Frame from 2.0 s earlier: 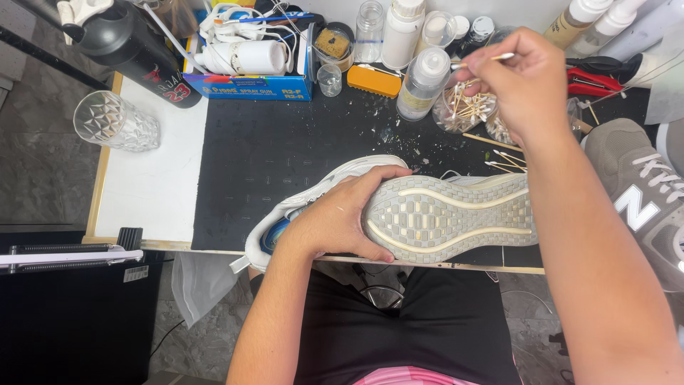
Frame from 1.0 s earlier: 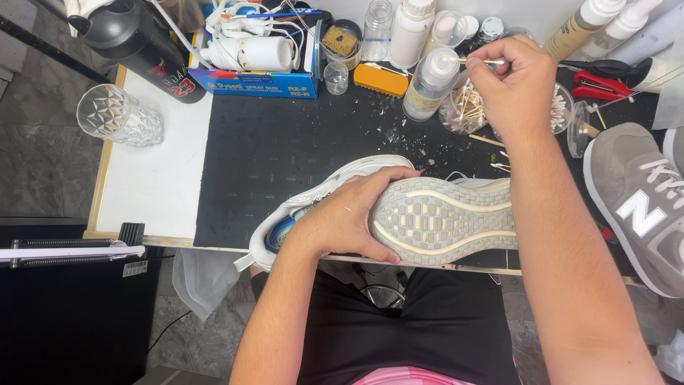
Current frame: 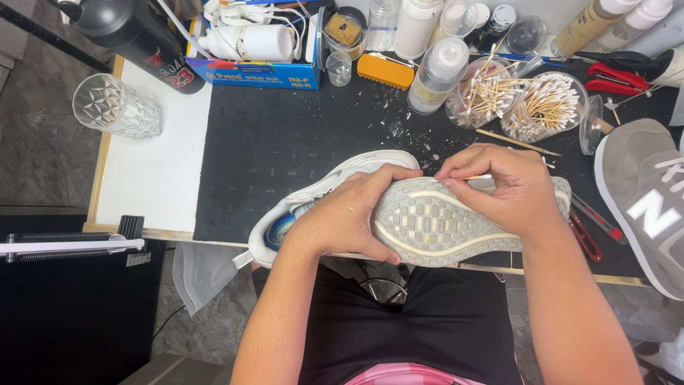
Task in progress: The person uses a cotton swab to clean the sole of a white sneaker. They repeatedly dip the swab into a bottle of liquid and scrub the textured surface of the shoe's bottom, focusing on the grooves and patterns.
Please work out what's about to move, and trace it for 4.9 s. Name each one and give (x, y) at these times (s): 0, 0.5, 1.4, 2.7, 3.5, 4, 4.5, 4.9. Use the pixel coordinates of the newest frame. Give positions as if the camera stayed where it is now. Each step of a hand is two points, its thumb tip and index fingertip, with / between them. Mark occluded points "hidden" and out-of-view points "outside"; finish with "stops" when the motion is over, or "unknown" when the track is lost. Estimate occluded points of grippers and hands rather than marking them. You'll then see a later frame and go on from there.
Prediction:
cotton swab: (465, 178) (465, 180) (461, 178) (462, 180) (458, 191) (453, 186) (455, 179) (440, 176)
right hand: (448, 184)/(456, 180) (447, 184)/(457, 181) (447, 184)/(454, 182) (446, 184)/(454, 182) (439, 193)/(448, 191) (437, 191)/(445, 187) (441, 185)/(450, 184) (430, 184)/(438, 179)

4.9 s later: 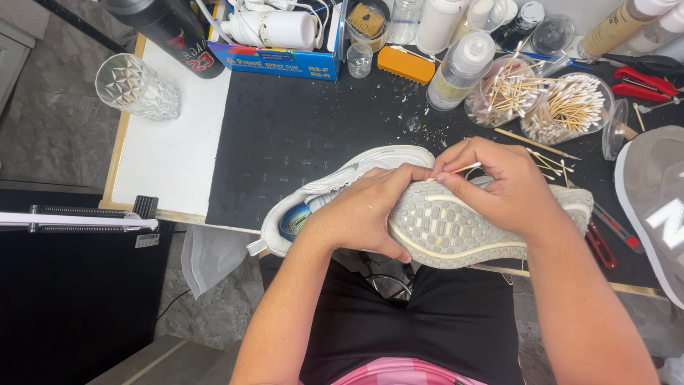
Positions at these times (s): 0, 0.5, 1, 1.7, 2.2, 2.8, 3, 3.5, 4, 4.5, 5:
cotton swab: (457, 171) (462, 167) (456, 168) (450, 174) (454, 171) (451, 173) (452, 173) (452, 187) (451, 186) (458, 191) (449, 192)
right hand: (446, 179)/(455, 174) (446, 181)/(454, 174) (442, 177)/(450, 172) (437, 178)/(446, 173) (440, 177)/(449, 171) (438, 179)/(448, 174) (439, 178)/(450, 175) (437, 192)/(452, 189) (439, 191)/(452, 190) (438, 189)/(459, 194) (435, 196)/(455, 197)

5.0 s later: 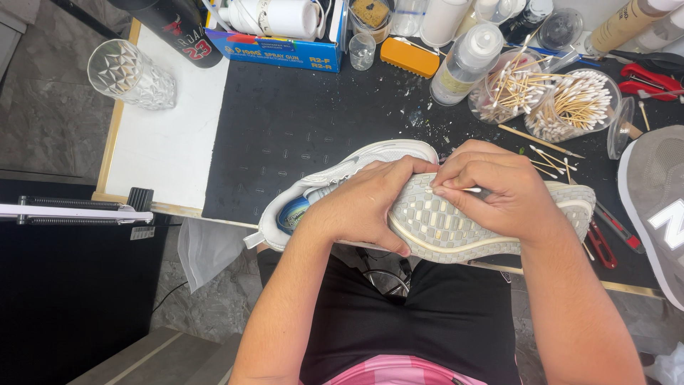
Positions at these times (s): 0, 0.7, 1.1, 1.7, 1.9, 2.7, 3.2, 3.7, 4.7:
right hand: (442, 192)/(463, 194) (440, 182)/(454, 177) (439, 188)/(450, 184) (436, 189)/(450, 184) (440, 187)/(452, 183) (435, 188)/(451, 185) (438, 188)/(451, 184) (436, 194)/(447, 189) (445, 181)/(458, 180)

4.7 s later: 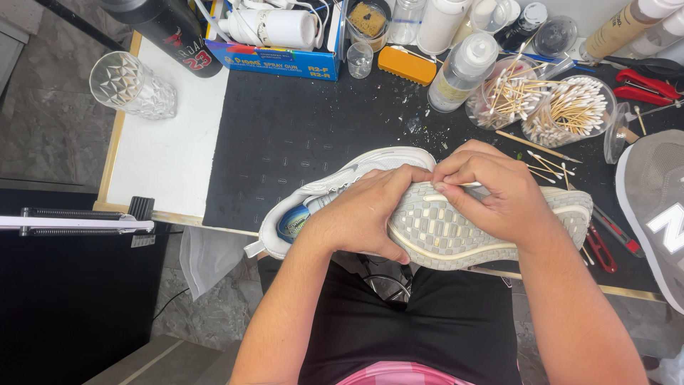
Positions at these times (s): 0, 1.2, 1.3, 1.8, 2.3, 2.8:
white sneaker: (487, 226) (490, 231) (486, 223) (470, 222) (455, 203) (438, 176)
white sneaker: (328, 192) (351, 199) (321, 190) (310, 189) stops
cotton swab: (456, 184) (590, 218) (589, 228) (589, 262) (543, 225) (542, 208)
left hand: (402, 266)/(430, 177) (337, 231)/(325, 172) (318, 219)/(288, 165) (417, 215)/(364, 162) (448, 234)/(410, 177) (409, 221)/(391, 179)
right hand: (441, 189)/(453, 187) (591, 220)/(585, 204) (586, 229)/(585, 212) (594, 269)/(585, 249) (557, 232)/(544, 230) (537, 215)/(543, 206)

